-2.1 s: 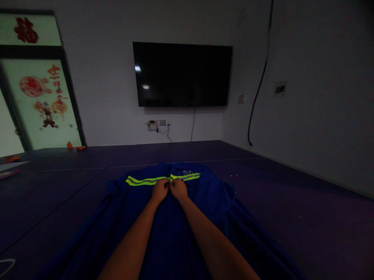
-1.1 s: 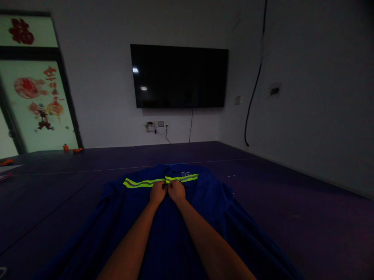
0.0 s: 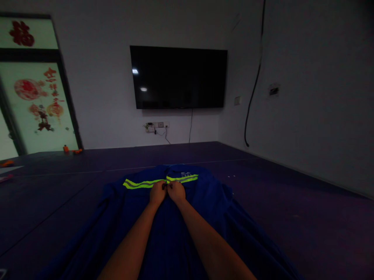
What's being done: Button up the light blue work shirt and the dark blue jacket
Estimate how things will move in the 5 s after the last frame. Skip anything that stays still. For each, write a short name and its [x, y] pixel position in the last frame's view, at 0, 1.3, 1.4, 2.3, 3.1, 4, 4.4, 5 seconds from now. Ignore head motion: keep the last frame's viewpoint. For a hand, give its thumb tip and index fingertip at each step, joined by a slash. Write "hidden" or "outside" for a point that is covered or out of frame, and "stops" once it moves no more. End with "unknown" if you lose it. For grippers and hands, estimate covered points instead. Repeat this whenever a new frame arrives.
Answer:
dark blue jacket with neon stripes: [168, 216] [170, 236] [170, 233] [169, 240] stops
left hand: [165, 187]/[168, 187] [164, 210]/[167, 211] [164, 210]/[167, 211] [163, 212]/[167, 213] [164, 208]/[167, 209] [164, 207]/[167, 208] [164, 205]/[166, 206] [163, 209]/[167, 208]
right hand: [169, 187]/[167, 189] [173, 212]/[168, 207] [173, 212]/[168, 207] [170, 210]/[170, 211] stops

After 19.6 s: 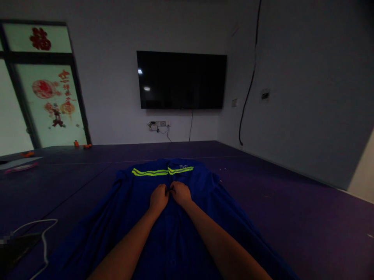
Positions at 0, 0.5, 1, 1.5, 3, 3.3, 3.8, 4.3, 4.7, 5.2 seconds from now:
left hand: [167, 192]/[167, 193] [167, 193]/[167, 193] [167, 193]/[167, 193] [167, 192]/[167, 193] [166, 192]/[167, 193] [166, 192]/[167, 193] [168, 190]/[167, 193] [174, 194]/[165, 205] [169, 208]/[167, 217] [167, 212]/[166, 220]
right hand: [173, 192]/[171, 189] [173, 192]/[171, 189] [173, 192]/[171, 189] [173, 192]/[171, 190] [172, 192]/[171, 189] [172, 191]/[171, 189] [172, 190]/[172, 188] [175, 191]/[172, 184] [174, 210]/[172, 212] [171, 219]/[172, 218]

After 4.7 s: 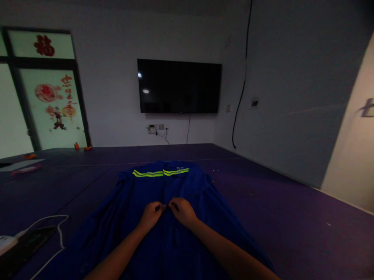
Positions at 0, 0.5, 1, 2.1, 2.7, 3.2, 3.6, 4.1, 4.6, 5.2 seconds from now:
left hand: [166, 205]/[165, 213] [165, 208]/[164, 215] [164, 211]/[168, 214] [163, 208]/[165, 213] [165, 206]/[166, 213] [165, 213]/[169, 212] stops
right hand: [171, 206]/[169, 208] [168, 214]/[169, 213] [168, 213]/[169, 214] [168, 211]/[170, 213] [169, 210]/[170, 212] [173, 213]/[170, 214] [172, 215]/[170, 214] [172, 215]/[169, 214] [171, 213]/[169, 213] [171, 212]/[169, 211]

